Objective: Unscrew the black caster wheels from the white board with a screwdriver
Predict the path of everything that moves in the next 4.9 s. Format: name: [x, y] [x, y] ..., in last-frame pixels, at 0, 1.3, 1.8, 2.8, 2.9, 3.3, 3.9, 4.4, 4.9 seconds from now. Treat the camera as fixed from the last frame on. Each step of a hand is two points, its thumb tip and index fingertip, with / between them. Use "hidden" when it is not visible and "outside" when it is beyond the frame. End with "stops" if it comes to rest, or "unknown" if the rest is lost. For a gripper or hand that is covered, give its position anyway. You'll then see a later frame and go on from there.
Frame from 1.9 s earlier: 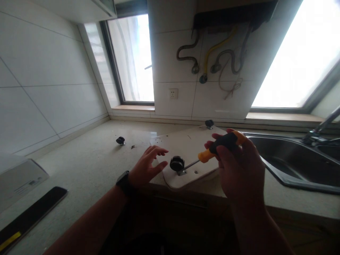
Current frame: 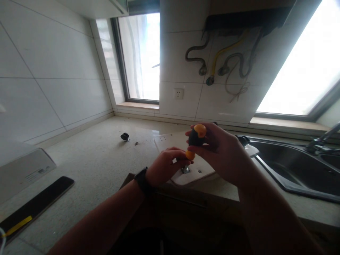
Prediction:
orange and black screwdriver: [193, 147] [190, 144] [190, 143] [184, 144] [184, 143] [192, 143] stops
right hand: [189, 147]/[191, 132] [185, 135]/[185, 120] [185, 137]/[187, 119] [183, 136]/[182, 124] [178, 140]/[181, 128] [187, 137]/[197, 123] [188, 141]/[199, 127] [192, 144]/[194, 127] [190, 141]/[192, 123]

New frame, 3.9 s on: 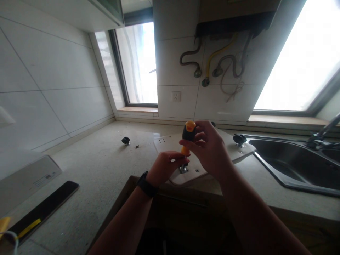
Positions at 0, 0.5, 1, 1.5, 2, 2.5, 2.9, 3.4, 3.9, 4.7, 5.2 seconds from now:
left hand: [189, 161]/[191, 160] [187, 162]/[190, 161] [188, 160]/[188, 160] [188, 161]/[185, 161] [190, 160]/[182, 160] [188, 162]/[189, 158] [188, 162]/[188, 158] [190, 160]/[181, 160] [193, 163]/[184, 160] [189, 162]/[192, 159] [190, 162]/[188, 159]
right hand: [180, 142]/[190, 128] [184, 145]/[186, 129] [182, 142]/[183, 125] [175, 140]/[179, 128] [175, 139]/[180, 124] [184, 139]/[178, 120] [177, 138]/[181, 122] [173, 137]/[180, 124] [173, 137]/[183, 127] [175, 142]/[189, 135] [180, 141]/[178, 126]

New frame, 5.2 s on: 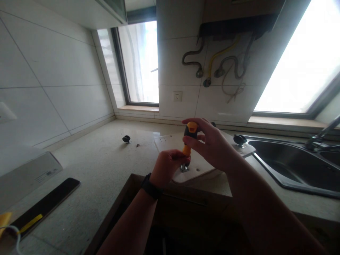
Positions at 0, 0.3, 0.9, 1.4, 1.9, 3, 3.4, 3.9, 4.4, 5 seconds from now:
orange and black screwdriver: [188, 146] [185, 146] [188, 145] [186, 145] [187, 146] [193, 147] [193, 148] [192, 147] [219, 144] [222, 154]
small metal screw: hidden hidden hidden hidden hidden hidden hidden hidden [177, 167] [183, 172]
left hand: [191, 160]/[190, 158] [191, 159]/[186, 158] [196, 160]/[182, 160] [191, 161]/[193, 156] [193, 160]/[188, 158] [196, 160]/[190, 158] [199, 160]/[184, 158] [200, 157]/[182, 156] [170, 149]/[174, 150] [182, 170]/[186, 178]
right hand: [183, 139]/[182, 125] [184, 139]/[182, 124] [184, 137]/[186, 124] [188, 139]/[185, 123] [186, 138]/[188, 115] [184, 136]/[187, 124] [187, 139]/[190, 125] [191, 138]/[192, 122] [239, 127]/[247, 118] [243, 141]/[244, 138]

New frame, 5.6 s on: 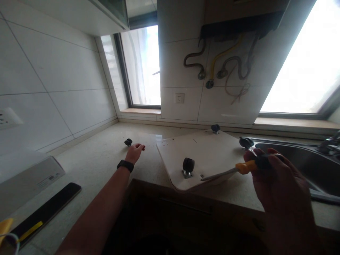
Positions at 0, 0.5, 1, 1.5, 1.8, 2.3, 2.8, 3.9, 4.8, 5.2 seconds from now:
orange and black screwdriver: [245, 167] [247, 173] [249, 179] [237, 177] [239, 169] [228, 163] [215, 156] [212, 157] [207, 153] [206, 153]
black caster wheel: [189, 165] [189, 165] [189, 165] [189, 165] [189, 165] [189, 165] [208, 172] [209, 174] [212, 175] [212, 175]
left hand: [143, 145]/[145, 148] [140, 145]/[138, 146] [140, 145]/[138, 145] [157, 143]/[160, 147] [174, 162]/[180, 159] [183, 171]/[191, 169] [192, 179]/[201, 173] [195, 182]/[208, 170] [200, 173]/[207, 168] [206, 171]/[209, 170]

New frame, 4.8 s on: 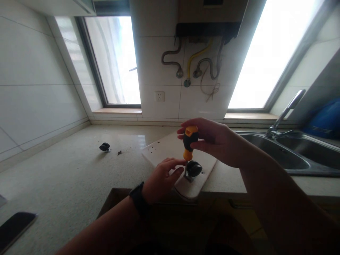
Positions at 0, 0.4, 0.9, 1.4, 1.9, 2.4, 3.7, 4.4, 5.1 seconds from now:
orange and black screwdriver: [189, 150] [188, 149] [190, 148] [190, 144] [189, 148] [192, 147] [191, 145] stops
left hand: [183, 170]/[189, 163] [189, 166]/[192, 166] [193, 165]/[189, 165] [190, 160]/[196, 156] [192, 161]/[191, 160] [194, 160]/[186, 162] [197, 163]/[188, 160] [194, 161]/[188, 162] [193, 161]/[187, 161]
right hand: [190, 144]/[180, 126] [184, 146]/[180, 131] [182, 141]/[186, 128] [191, 136]/[189, 119] [188, 137]/[187, 125] [185, 140]/[188, 128] [187, 140]/[193, 124] [191, 138]/[198, 123] [189, 137]/[194, 124]

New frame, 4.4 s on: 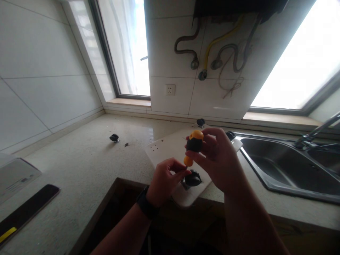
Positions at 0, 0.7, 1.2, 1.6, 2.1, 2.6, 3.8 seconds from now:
orange and black screwdriver: [190, 156] [189, 156] [188, 156] [187, 155] [186, 157] [190, 157] [209, 149]
left hand: [191, 172]/[186, 172] [191, 172]/[184, 170] [191, 172]/[184, 171] [188, 172]/[185, 170] [188, 173]/[189, 169] [191, 173]/[188, 171] [165, 153]/[172, 157]
right hand: [186, 154]/[199, 137] [186, 151]/[194, 136] [183, 150]/[193, 135] [183, 151]/[197, 139] [184, 151]/[186, 136] [185, 148]/[186, 131] [225, 132]/[235, 124]

